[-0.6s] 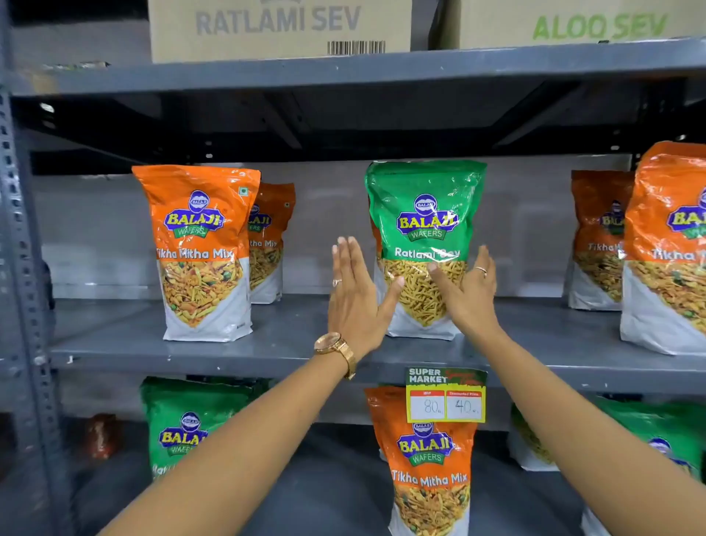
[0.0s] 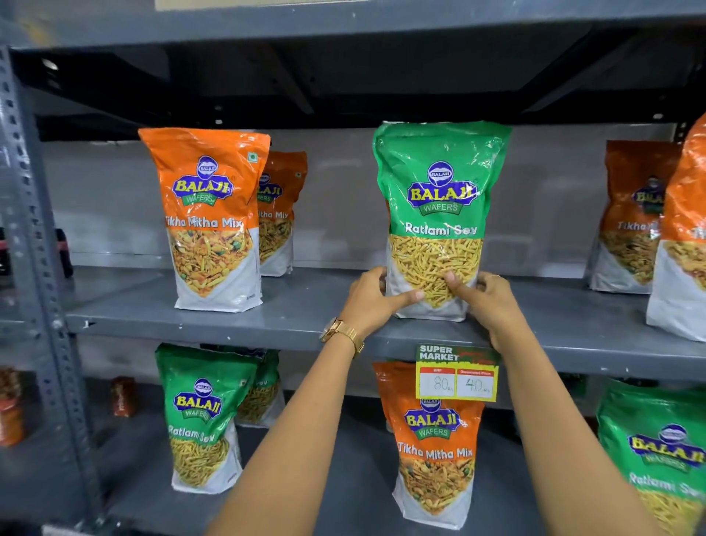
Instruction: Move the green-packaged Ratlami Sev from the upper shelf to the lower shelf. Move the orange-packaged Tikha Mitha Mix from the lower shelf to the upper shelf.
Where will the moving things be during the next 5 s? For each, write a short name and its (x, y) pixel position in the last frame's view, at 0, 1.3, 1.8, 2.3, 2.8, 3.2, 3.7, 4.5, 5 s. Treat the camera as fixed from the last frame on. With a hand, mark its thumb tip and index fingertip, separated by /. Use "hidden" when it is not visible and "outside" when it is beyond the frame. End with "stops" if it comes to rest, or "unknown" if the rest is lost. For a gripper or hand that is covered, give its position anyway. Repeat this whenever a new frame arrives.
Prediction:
green Ratlami Sev packet: (438, 221) (326, 437) (318, 414) (327, 422) stops
orange Tikha Mitha Mix packet: (432, 444) (432, 444) (432, 444) (432, 444) (448, 457) (473, 532) (520, 350) (446, 219) (435, 220)
left hand: (424, 294)/(402, 282) (315, 526)/(303, 485) (308, 482)/(294, 456) (398, 506)/(379, 458) (437, 523)/(419, 482) outside/(431, 530) (488, 487)/(465, 405) (430, 271)/(419, 255) (419, 268)/(405, 259)
right hand: (441, 275)/(448, 281) (334, 509)/(355, 478) (326, 479)/(345, 463) (438, 473)/(469, 477) (456, 517)/(469, 492) outside (570, 470)/(584, 429) (463, 259)/(471, 262) (452, 264)/(462, 260)

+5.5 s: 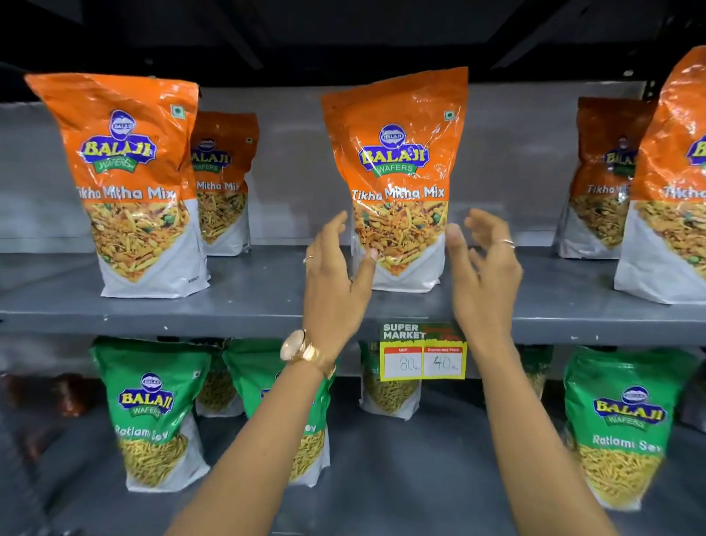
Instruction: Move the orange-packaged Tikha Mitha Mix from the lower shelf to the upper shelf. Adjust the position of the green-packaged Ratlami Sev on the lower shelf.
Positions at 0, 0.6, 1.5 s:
green Ratlami Sev packet: (296, 414) (296, 414) (380, 414)
left hand: (372, 249)/(345, 215) (268, 462)/(250, 437) (368, 477)/(348, 457)
right hand: (453, 225)/(468, 214) (327, 455)/(339, 432) (404, 473)/(416, 463)

